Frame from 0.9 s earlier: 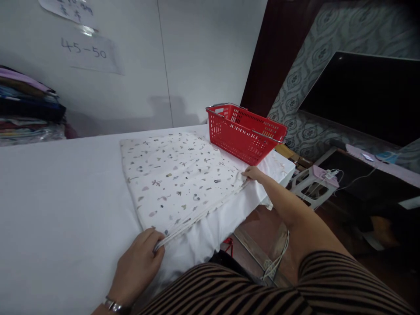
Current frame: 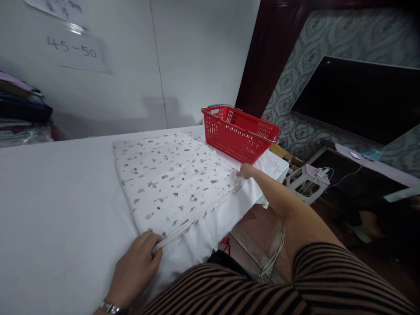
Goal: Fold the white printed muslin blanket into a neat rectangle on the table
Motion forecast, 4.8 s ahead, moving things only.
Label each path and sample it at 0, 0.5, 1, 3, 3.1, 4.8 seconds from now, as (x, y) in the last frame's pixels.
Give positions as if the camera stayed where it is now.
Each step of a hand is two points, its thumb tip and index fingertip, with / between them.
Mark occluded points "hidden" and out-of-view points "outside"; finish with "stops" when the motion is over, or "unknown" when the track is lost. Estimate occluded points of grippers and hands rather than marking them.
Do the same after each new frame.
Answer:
white printed muslin blanket: (174, 175) (175, 176) (176, 179) outside (50, 191) (69, 210)
left hand: (157, 247)/(161, 244) (151, 247)/(156, 242) (143, 261)/(144, 250) unknown
right hand: (237, 177)/(240, 175) (239, 178)/(242, 178) (239, 179)/(241, 179) (164, 141)/(165, 141) (171, 182)/(171, 184) (173, 216)/(171, 215)

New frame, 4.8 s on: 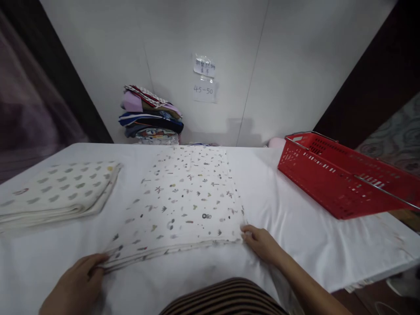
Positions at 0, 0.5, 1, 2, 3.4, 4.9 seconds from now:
right hand: (245, 235)/(241, 232) (247, 203)/(244, 205) (237, 186)/(234, 188) (233, 180)/(235, 187) (238, 194)/(241, 197) (233, 185)/(235, 186)

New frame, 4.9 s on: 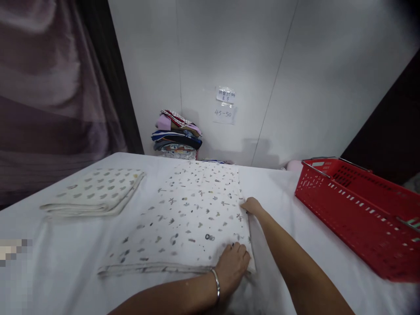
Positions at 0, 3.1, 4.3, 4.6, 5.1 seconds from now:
white printed muslin blanket: (196, 210) (199, 141) (197, 214) stops
left hand: (245, 265)/(247, 262) (105, 110)/(119, 112) (111, 259)/(118, 248) (114, 271)/(130, 250) (184, 259)/(187, 258)

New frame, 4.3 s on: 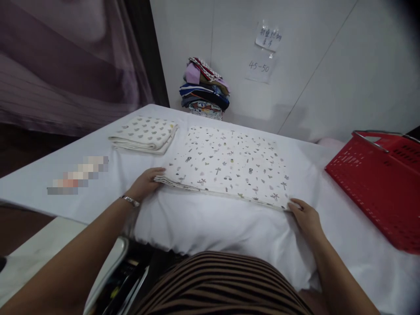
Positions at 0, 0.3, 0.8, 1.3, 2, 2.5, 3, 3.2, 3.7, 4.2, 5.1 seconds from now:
white printed muslin blanket: (227, 163) (229, 161) (230, 162) (230, 161) (230, 160) (229, 161) (229, 160) (229, 161) (228, 161) (226, 162) (222, 155)
left hand: (163, 180)/(166, 175) (167, 188)/(175, 178) (217, 192)/(218, 192) (217, 189)/(218, 192) (217, 191)/(219, 190) (219, 189)/(219, 191) (219, 189)/(217, 192) (218, 193)/(217, 194) (217, 191)/(216, 191) (216, 189)/(214, 190) (225, 192)/(231, 190)
right hand: (290, 203)/(291, 200) (283, 202)/(280, 197) (240, 194)/(237, 193) (240, 195)/(236, 195) (239, 194)/(235, 194) (236, 197)/(235, 194) (237, 194)/(236, 195) (237, 197)/(235, 195) (239, 198)/(235, 195) (243, 197)/(236, 192) (304, 207)/(301, 205)

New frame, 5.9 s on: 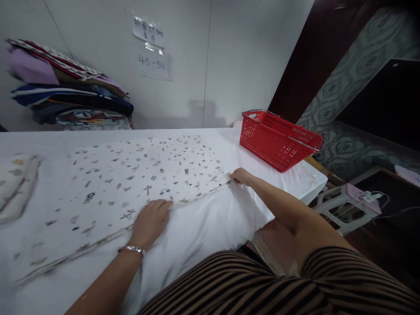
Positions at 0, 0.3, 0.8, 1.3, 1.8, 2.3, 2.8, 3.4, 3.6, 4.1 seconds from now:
left hand: (166, 210)/(173, 204) (167, 210)/(173, 203) (166, 210)/(172, 203) (171, 212)/(178, 207) (198, 202)/(200, 198) (218, 190)/(216, 193) (216, 185)/(215, 191) (216, 185)/(214, 191) (216, 185)/(215, 191) (220, 191)/(218, 190)
right hand: (229, 177)/(234, 180) (230, 181)/(235, 183) (230, 181)/(233, 183) (237, 181)/(237, 179) (234, 184)/(232, 183) (232, 184)/(229, 185) (233, 185)/(229, 186) (235, 185)/(232, 187) stops

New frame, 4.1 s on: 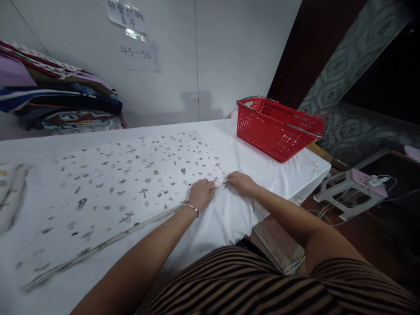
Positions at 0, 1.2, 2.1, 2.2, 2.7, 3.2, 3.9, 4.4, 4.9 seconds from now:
right hand: (230, 184)/(228, 185) (234, 182)/(228, 181) (238, 182)/(232, 175) (237, 181)/(231, 177) (238, 179)/(234, 174) (234, 182)/(231, 182) (235, 184)/(233, 186) (235, 175)/(238, 182) (234, 180)/(237, 181)

